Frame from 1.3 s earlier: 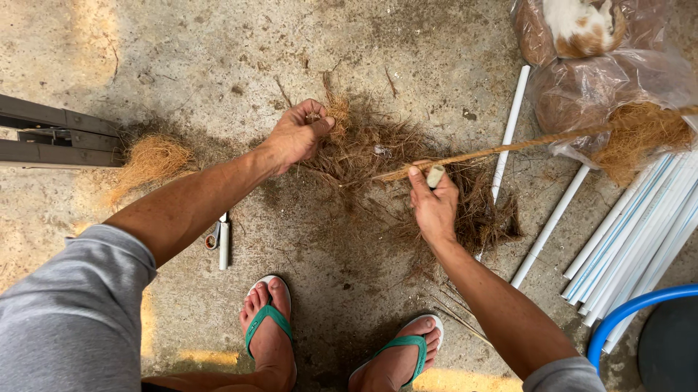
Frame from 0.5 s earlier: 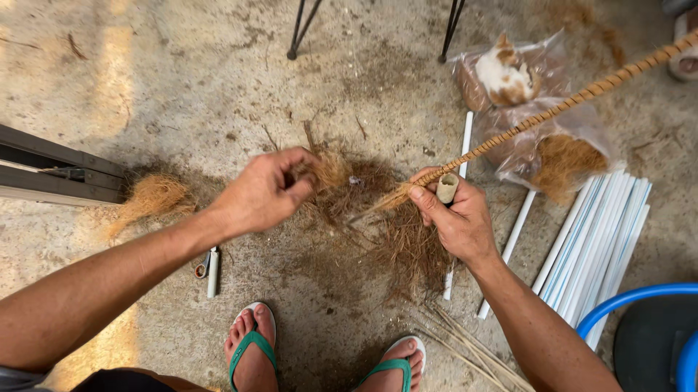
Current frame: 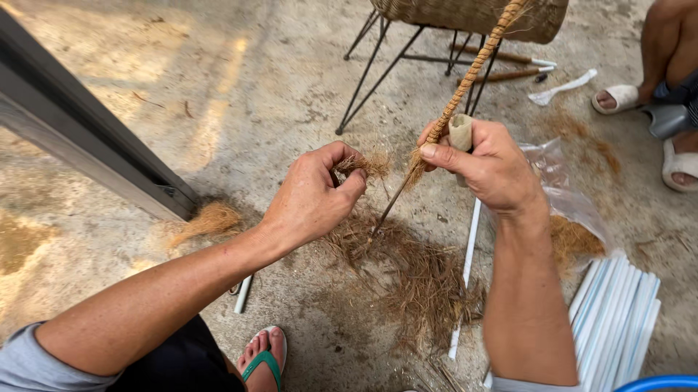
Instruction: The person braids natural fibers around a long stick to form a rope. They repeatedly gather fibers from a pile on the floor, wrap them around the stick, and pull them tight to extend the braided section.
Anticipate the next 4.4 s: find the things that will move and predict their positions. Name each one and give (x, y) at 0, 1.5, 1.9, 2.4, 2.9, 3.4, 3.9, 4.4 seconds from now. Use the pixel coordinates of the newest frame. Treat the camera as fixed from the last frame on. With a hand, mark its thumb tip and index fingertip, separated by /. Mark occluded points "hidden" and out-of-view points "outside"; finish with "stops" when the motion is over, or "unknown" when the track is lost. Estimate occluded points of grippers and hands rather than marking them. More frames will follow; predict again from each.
long fiber-wrapped stick: (460, 93) (517, 143) (521, 147) (519, 154) (501, 131) (513, 140) (514, 149) (511, 149)
short pipe spool of black thread: (460, 135) (442, 208) (441, 209) (446, 215) (426, 209) (431, 207) stops
small tuft of coconut fiber: (366, 164) (381, 226) (380, 223) (353, 208) (368, 225) (370, 226) (372, 220) (361, 210)
left hand: (359, 176)/(359, 173) (369, 246)/(396, 211) (352, 234)/(399, 199) (327, 222)/(335, 199) (341, 238)/(361, 218) (356, 238)/(369, 224) (363, 231)/(383, 204) (374, 217)/(373, 185)
right hand: (426, 157)/(423, 158) (420, 209)/(417, 191) (417, 211)/(416, 194) (413, 219)/(410, 203) (396, 218)/(390, 203) (402, 211)/(399, 195) stops

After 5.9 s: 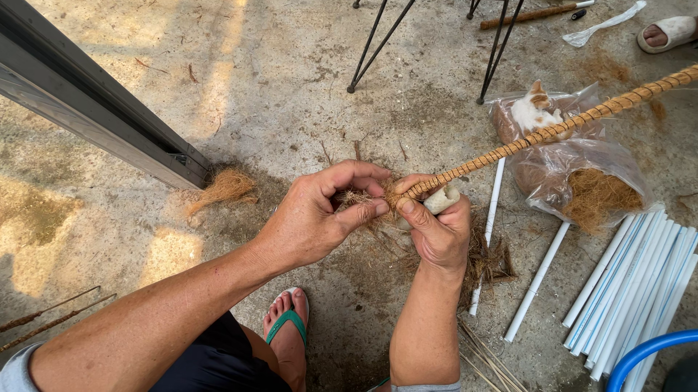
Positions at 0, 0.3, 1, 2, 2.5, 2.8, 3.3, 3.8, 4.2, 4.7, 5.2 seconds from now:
long fiber-wrapped stick: (521, 144) (520, 139) (522, 146) (513, 138) (510, 136) (510, 137) (507, 133) (501, 130) (501, 131) (500, 131) (499, 125)
small tuft of coconut fiber: (360, 199) (362, 196) (358, 186) (367, 193) (361, 210) (370, 209) (361, 202) (365, 211) (364, 214) (363, 211) (368, 208)
left hand: (381, 209)/(387, 180) (373, 199)/(383, 179) (360, 197)/(367, 178) (371, 199)/(361, 194) (381, 212)/(390, 186) (369, 221)/(392, 189) (370, 214)/(372, 185) (353, 225)/(387, 188) (348, 225)/(384, 198) (361, 218)/(384, 193) (359, 218)/(381, 199)

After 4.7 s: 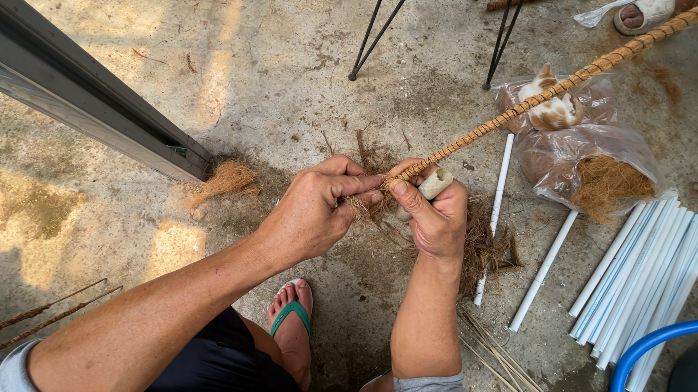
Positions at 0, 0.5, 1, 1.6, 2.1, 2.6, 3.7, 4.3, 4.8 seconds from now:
long fiber-wrapped stick: (510, 113) (509, 106) (503, 105) (507, 115) (505, 112) (505, 109) (505, 122) (511, 141) (510, 143)
left hand: (363, 208)/(386, 181) (360, 207)/(383, 188) (372, 205)/(379, 187) (369, 197)/(381, 183) (369, 199)/(377, 200) (374, 209)/(380, 198) (374, 204)/(380, 192) (360, 209)/(381, 169) (376, 210)/(376, 153)
right hand: (399, 185)/(397, 171) (402, 187)/(400, 171) (397, 187)/(395, 171) (404, 185)/(401, 175) (400, 189)/(396, 177) (396, 188)/(393, 173) (388, 197)/(394, 164) (386, 198)/(390, 171) (390, 202)/(393, 186)

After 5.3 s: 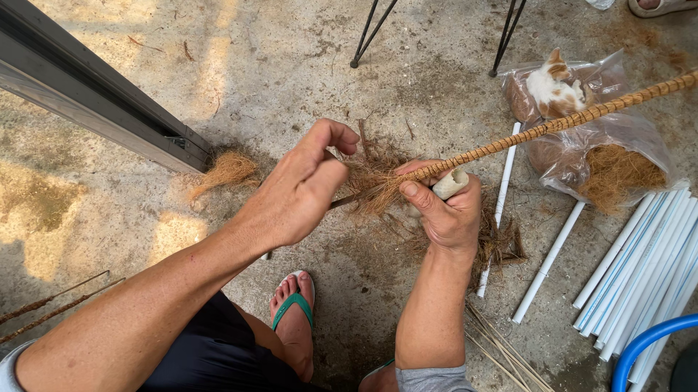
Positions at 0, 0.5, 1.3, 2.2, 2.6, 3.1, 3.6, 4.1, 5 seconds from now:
long fiber-wrapped stick: (523, 136) (525, 142) (523, 146) stops
short pipe spool of black thread: (448, 186) (451, 183) (447, 185) (444, 184) (444, 185) (444, 185) (442, 186) (432, 189) (439, 188)
small tuft of coconut fiber: (365, 179) (371, 174) (381, 178) (382, 178) (385, 180) (378, 186) (375, 183) (352, 178) (352, 195)
left hand: (341, 170)/(352, 144) (346, 170)/(368, 137) (373, 195)/(376, 180) (371, 180)/(372, 165) (373, 195)/(382, 176) (351, 195)/(381, 174) (379, 193)/(379, 180) (375, 189)/(373, 172) (378, 196)/(387, 183)
right hand: (407, 188)/(408, 170) (409, 182)/(411, 166) (405, 185)/(407, 167) (401, 184)/(403, 166) (402, 183)/(404, 165) (402, 182)/(403, 166) (401, 185)/(401, 170) (390, 192)/(391, 176) (395, 190)/(397, 172)

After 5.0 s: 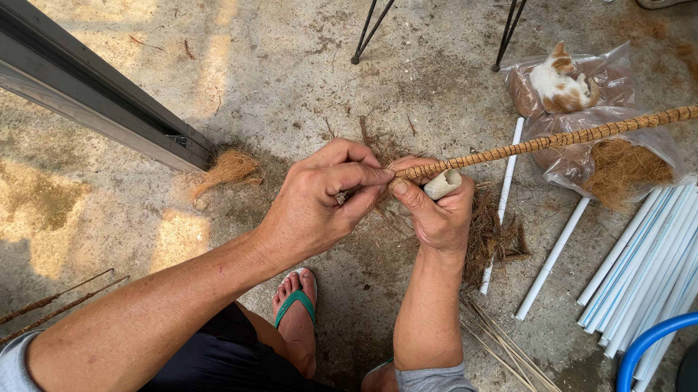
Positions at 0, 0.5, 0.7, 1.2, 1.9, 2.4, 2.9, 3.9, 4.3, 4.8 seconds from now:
long fiber-wrapped stick: (526, 147) (524, 137) (526, 134) (516, 117) (510, 110) (512, 117) (513, 117) (503, 101) (443, 82) (441, 67)
short pipe spool of black thread: (441, 185) (437, 182) (435, 181) (426, 178) (432, 188) (435, 190) (429, 192) (429, 197) (399, 214) (362, 194)
small tuft of coconut fiber: (352, 193) (353, 192) (361, 195) (364, 182) (367, 181) (367, 185) (353, 182) (367, 174) hidden hidden
left hand: (379, 194)/(387, 180) (377, 193)/(383, 180) (377, 205)/(382, 181) (373, 184)/(377, 175) (373, 185)/(376, 183) (375, 189)/(381, 187) (383, 194)/(381, 194) (376, 173)/(371, 185) (358, 149)/(351, 162) (335, 135)/(329, 141)
right hand: (397, 187)/(399, 169) (395, 182)/(394, 167) (394, 180)/(393, 166) (393, 173)/(400, 185) (395, 196)/(399, 191) (392, 195)/(399, 186) (387, 190)/(396, 188) (393, 180)/(391, 175) (356, 206)/(372, 196) (329, 187)/(366, 189)

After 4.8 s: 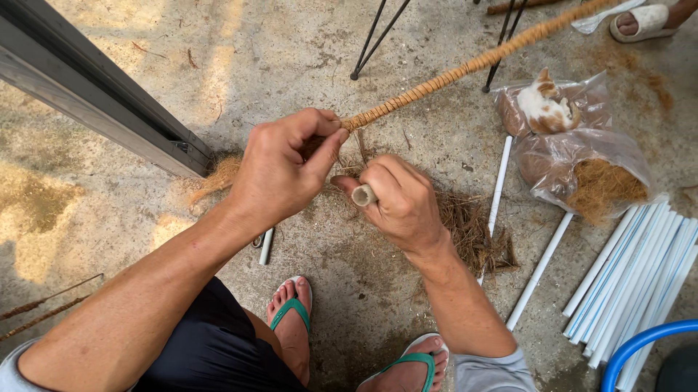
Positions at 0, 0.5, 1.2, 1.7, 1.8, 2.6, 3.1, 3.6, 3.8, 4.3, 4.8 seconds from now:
long fiber-wrapped stick: (447, 77) (443, 147) (413, 285) (392, 271) (383, 269) (485, 142) (496, 130) (507, 133) (500, 123) (495, 125) (477, 172)
short pipe spool of black thread: (365, 196) (351, 248) (422, 209) (381, 196) (368, 194) (382, 180) (403, 223) (390, 245) (397, 239) (394, 240) (382, 253)
left hand: (343, 138)/(336, 143) (338, 165)/(339, 161) (349, 248)/(342, 247) (323, 218)/(315, 214) (313, 208)/(298, 203) (342, 151)/(340, 150) (369, 164)/(369, 160) (386, 173)/(383, 158) (385, 162)/(382, 158) (381, 172)/(383, 163) (379, 188)/(384, 184)
right hand: (334, 188)/(370, 191) (362, 234)/(370, 232) (392, 223)/(419, 224) (356, 208)/(377, 216) (346, 204)/(363, 213) (363, 174)/(370, 186) (377, 210)/(393, 219) (378, 231)/(391, 233) (383, 227)/(397, 228) (392, 232)/(395, 220) (390, 242)/(393, 235)

